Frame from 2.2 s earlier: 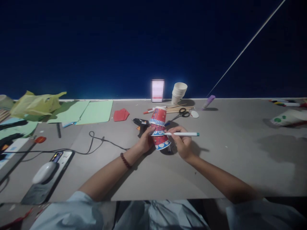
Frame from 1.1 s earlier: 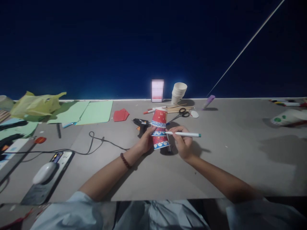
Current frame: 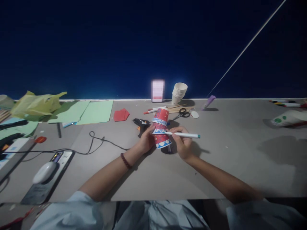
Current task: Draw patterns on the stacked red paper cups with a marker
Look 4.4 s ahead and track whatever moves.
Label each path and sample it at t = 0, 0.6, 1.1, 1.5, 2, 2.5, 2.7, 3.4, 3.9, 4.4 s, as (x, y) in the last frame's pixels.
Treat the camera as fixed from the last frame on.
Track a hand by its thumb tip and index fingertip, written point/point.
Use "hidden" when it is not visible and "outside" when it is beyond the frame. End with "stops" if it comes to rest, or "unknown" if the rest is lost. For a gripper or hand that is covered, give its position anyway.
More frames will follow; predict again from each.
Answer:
stacked red paper cups: (161, 128) (160, 128) (158, 125) (157, 123) (156, 120) stops
white marker with teal end: (183, 134) (184, 135) (176, 155) (172, 156) (177, 151) (180, 138) stops
left hand: (156, 125)/(162, 124) (155, 123)/(162, 124) (148, 120)/(162, 125) (152, 122)/(160, 125) (157, 126)/(159, 126) (159, 127)/(160, 126) stops
right hand: (173, 133)/(172, 133) (173, 133)/(172, 133) (166, 150)/(163, 150) (163, 151)/(159, 152) (166, 147)/(163, 146) (170, 137)/(169, 136) stops

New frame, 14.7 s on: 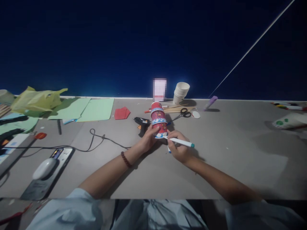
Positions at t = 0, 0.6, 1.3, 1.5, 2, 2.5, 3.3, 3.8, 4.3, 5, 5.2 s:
white marker with teal end: (178, 141) (179, 141) (179, 141) (180, 140) (179, 140) (179, 140) (179, 140) (179, 140) (180, 140) (185, 136) (183, 139)
right hand: (169, 139)/(168, 140) (169, 138)/(168, 139) (169, 139)/(168, 140) (170, 138)/(168, 139) (169, 139)/(168, 139) (169, 138)/(168, 138) (169, 138)/(168, 138) (170, 138)/(169, 138) (170, 138)/(169, 138) (174, 134)/(172, 133) (173, 136)/(172, 136)

